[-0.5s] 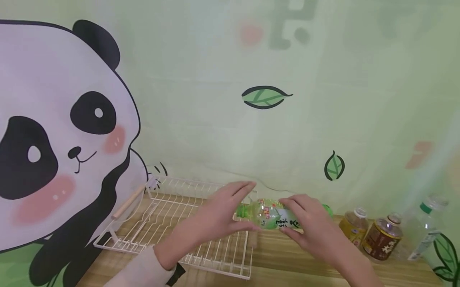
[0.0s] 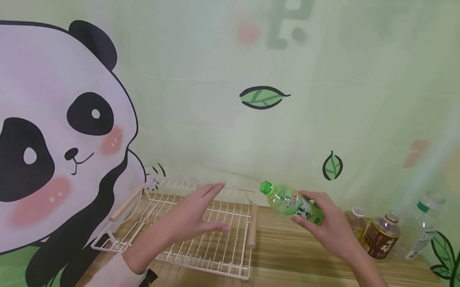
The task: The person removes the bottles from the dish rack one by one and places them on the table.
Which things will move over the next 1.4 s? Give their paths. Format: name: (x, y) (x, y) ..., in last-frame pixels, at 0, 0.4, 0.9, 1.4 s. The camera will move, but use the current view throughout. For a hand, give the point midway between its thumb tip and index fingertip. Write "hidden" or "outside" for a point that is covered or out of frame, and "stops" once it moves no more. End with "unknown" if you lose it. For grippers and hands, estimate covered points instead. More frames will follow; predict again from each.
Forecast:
green plastic bottle: (295, 204) (308, 205) (310, 214) (312, 220)
left hand: (224, 199) (214, 222) (217, 255) (218, 266)
right hand: (287, 200) (300, 197) (303, 206) (304, 211)

